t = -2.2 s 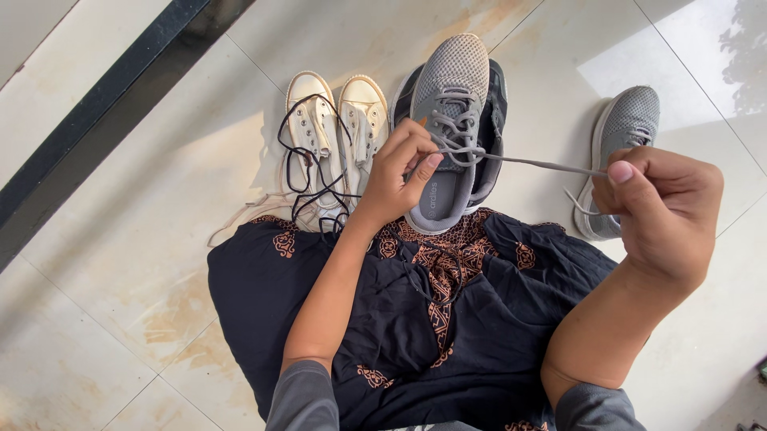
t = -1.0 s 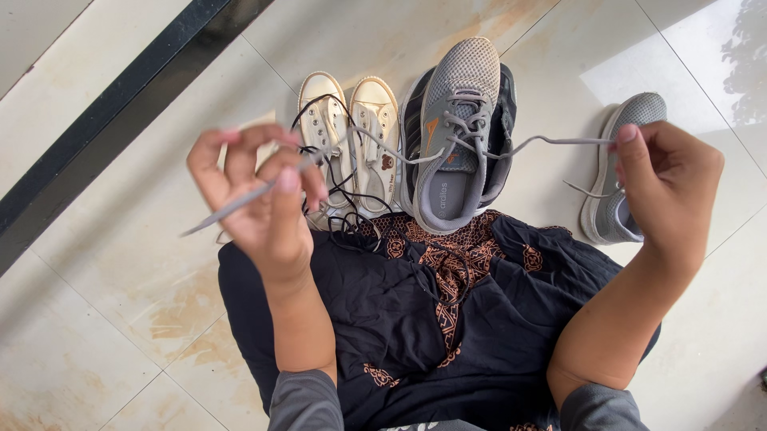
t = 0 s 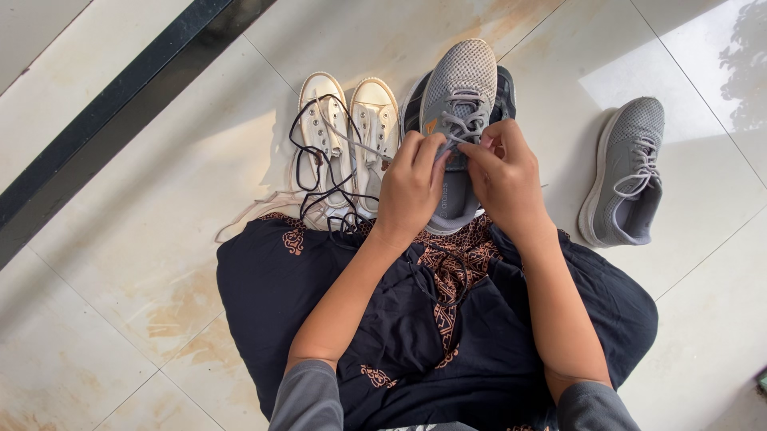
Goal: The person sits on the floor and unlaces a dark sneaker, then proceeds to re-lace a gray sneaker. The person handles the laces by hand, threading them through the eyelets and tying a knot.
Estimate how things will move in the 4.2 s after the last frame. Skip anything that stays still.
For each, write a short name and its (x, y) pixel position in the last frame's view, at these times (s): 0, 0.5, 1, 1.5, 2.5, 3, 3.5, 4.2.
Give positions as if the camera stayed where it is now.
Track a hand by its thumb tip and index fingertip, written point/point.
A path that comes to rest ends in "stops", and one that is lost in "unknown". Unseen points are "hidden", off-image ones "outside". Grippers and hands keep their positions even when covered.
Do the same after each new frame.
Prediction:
left hand: (447, 157)/(442, 139) (443, 162)/(432, 150) (435, 161)/(428, 157) (433, 161)/(426, 153) (437, 161)/(430, 154) (436, 157)/(427, 151) (435, 159)/(429, 149) (443, 171)/(440, 160)
right hand: (472, 158)/(462, 143) (467, 162)/(455, 138) (442, 168)/(450, 153) (451, 175)/(456, 162) (450, 168)/(459, 165) (465, 177)/(469, 175) (475, 180)/(481, 179) (452, 169)/(462, 152)

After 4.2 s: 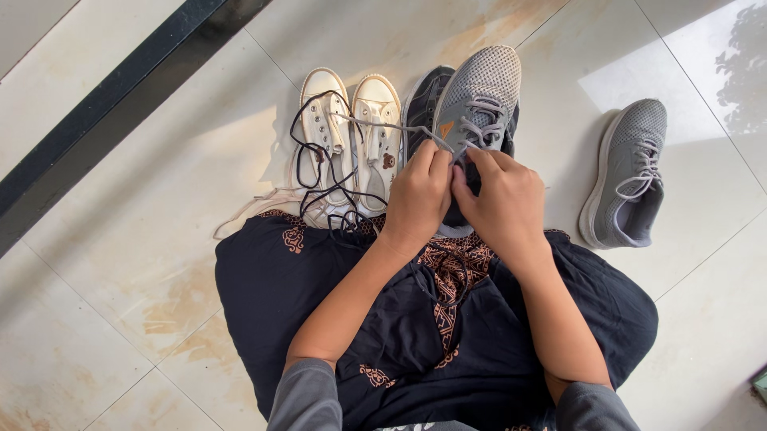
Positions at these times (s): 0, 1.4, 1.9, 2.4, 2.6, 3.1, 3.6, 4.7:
left hand: (449, 172)/(446, 161) (445, 162)/(440, 154) (445, 160)/(438, 154) (442, 158)/(436, 152) (441, 157)/(433, 153) (447, 162)/(439, 154) (454, 173)/(450, 167) (453, 170)/(447, 162)
right hand: (458, 170)/(468, 154) (464, 178)/(471, 178) (475, 193)/(480, 190) (492, 213)/(498, 208) (501, 225)/(503, 216) (503, 228)/(500, 215) (456, 187)/(464, 164) (464, 177)/(469, 175)

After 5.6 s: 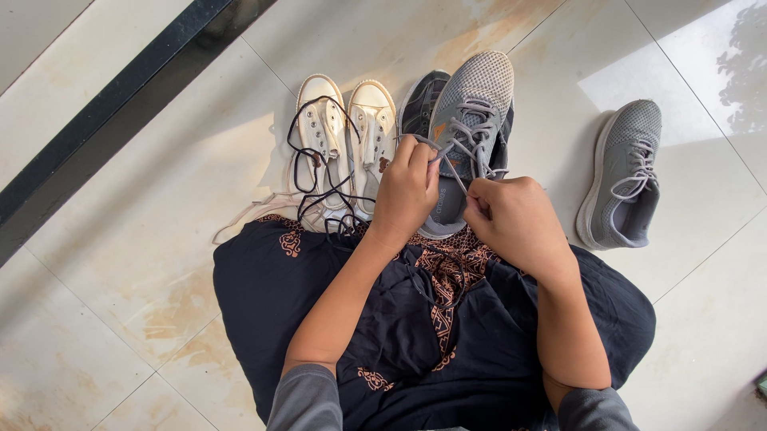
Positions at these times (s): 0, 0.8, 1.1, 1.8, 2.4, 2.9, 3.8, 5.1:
left hand: (440, 162)/(429, 159) (437, 163)/(428, 158) (435, 161)/(426, 156) (436, 162)/(428, 156) (444, 172)/(437, 163) (441, 171)/(436, 162) (440, 169)/(431, 163) (421, 153)/(409, 154)
right hand: (470, 204)/(476, 205) (486, 229)/(501, 235) (490, 242)/(507, 248) (490, 263)/(487, 253) (449, 180)/(455, 161) (449, 170)/(459, 180) (453, 184)/(464, 191) (478, 213)/(486, 214)

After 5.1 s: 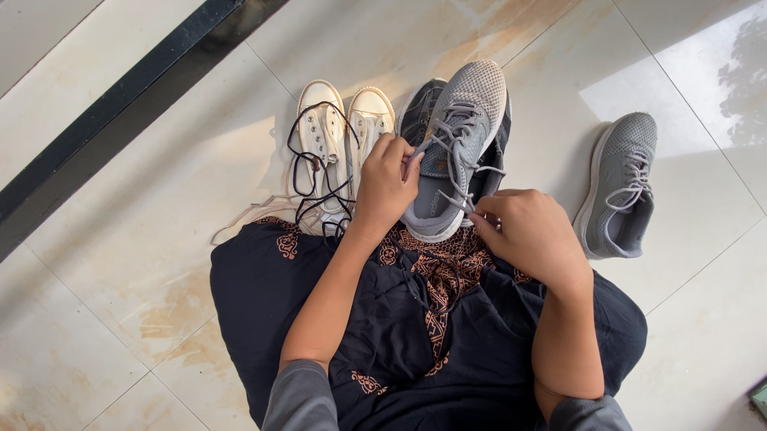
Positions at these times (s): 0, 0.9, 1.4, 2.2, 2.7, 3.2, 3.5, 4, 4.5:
gray mesh sneaker: (457, 150) (460, 149) (451, 150) (428, 157) (429, 156) (432, 155) (431, 154) (426, 157) (423, 158)
gray shoelace: (458, 152) (471, 138) (460, 136) (439, 141) (443, 145) (442, 146) (440, 146) (438, 150) (433, 142)
left hand: (421, 158)/(408, 158) (450, 181)/(471, 148) (453, 184)/(463, 163) (449, 168)/(450, 158) (440, 167)/(437, 163) (426, 165)/(421, 164) (413, 165)/(407, 162) (433, 173)/(415, 128) (430, 180)/(442, 155)
right hand: (475, 216)/(482, 218) (474, 181)/(485, 166) (468, 181)/(484, 167) (465, 166)/(471, 157) (470, 163)/(475, 156) (473, 161)/(478, 154) (470, 161)/(475, 155) (458, 171)/(463, 163) (453, 172)/(460, 164)

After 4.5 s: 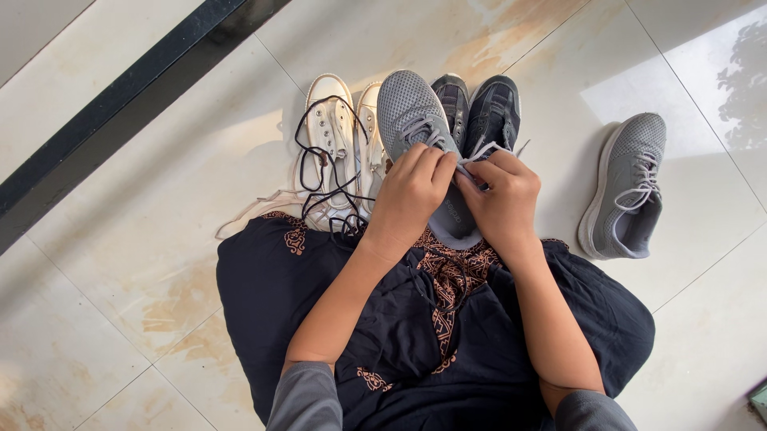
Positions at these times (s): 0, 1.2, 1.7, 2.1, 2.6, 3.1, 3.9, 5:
left hand: (437, 181)/(450, 156) (433, 178)/(436, 170) (417, 183)/(425, 176) (403, 192)/(407, 188) (396, 193)/(394, 177) (448, 188)/(446, 158) (432, 179)/(434, 170) (426, 191)/(420, 191)
right hand: (460, 174)/(468, 165) (473, 165)/(480, 159) (479, 162)/(488, 159) (482, 161)/(490, 157) (482, 159)/(490, 155) (459, 175)/(464, 171) (455, 175)/(462, 170) (471, 164)/(476, 160)

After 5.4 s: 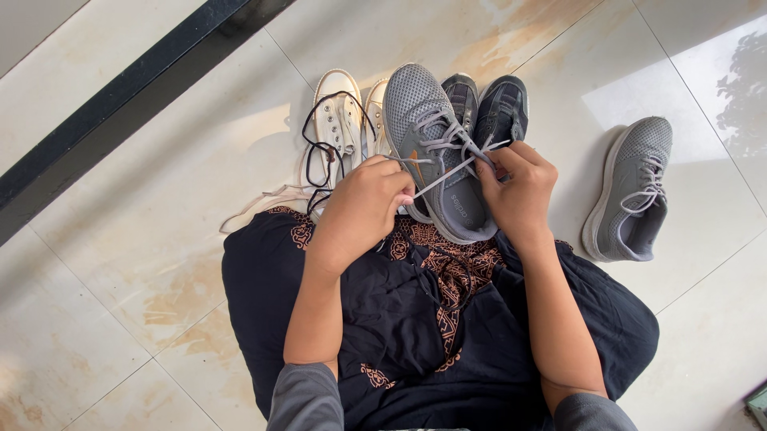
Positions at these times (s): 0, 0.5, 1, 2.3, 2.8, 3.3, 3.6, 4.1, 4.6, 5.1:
gray mesh sneaker: (439, 153) (440, 154) (433, 158) (432, 158) (441, 153) (440, 157) (438, 158) (449, 150) (467, 151) (469, 151)
gray shoelace: (452, 146) (452, 146) (440, 141) (439, 147) (453, 139) (450, 142) (447, 141) (461, 135) (476, 135) (478, 137)
left hand: (411, 197)/(406, 194) (401, 212)/(395, 206) (452, 186)/(445, 163) (439, 193)/(433, 192) (438, 201)/(436, 199) (414, 184)/(404, 170) (458, 198)/(421, 161) (430, 173)/(433, 137) (438, 177)/(443, 152) (442, 167)/(437, 159)
right hand: (480, 161)/(485, 157) (478, 162)/(484, 158) (462, 176)/(470, 171) (465, 173)/(471, 167) (483, 154)/(495, 163) (478, 159)/(487, 161) (470, 163)/(477, 156) (493, 159)/(493, 151) (464, 176)/(465, 157) (456, 175)/(462, 156)

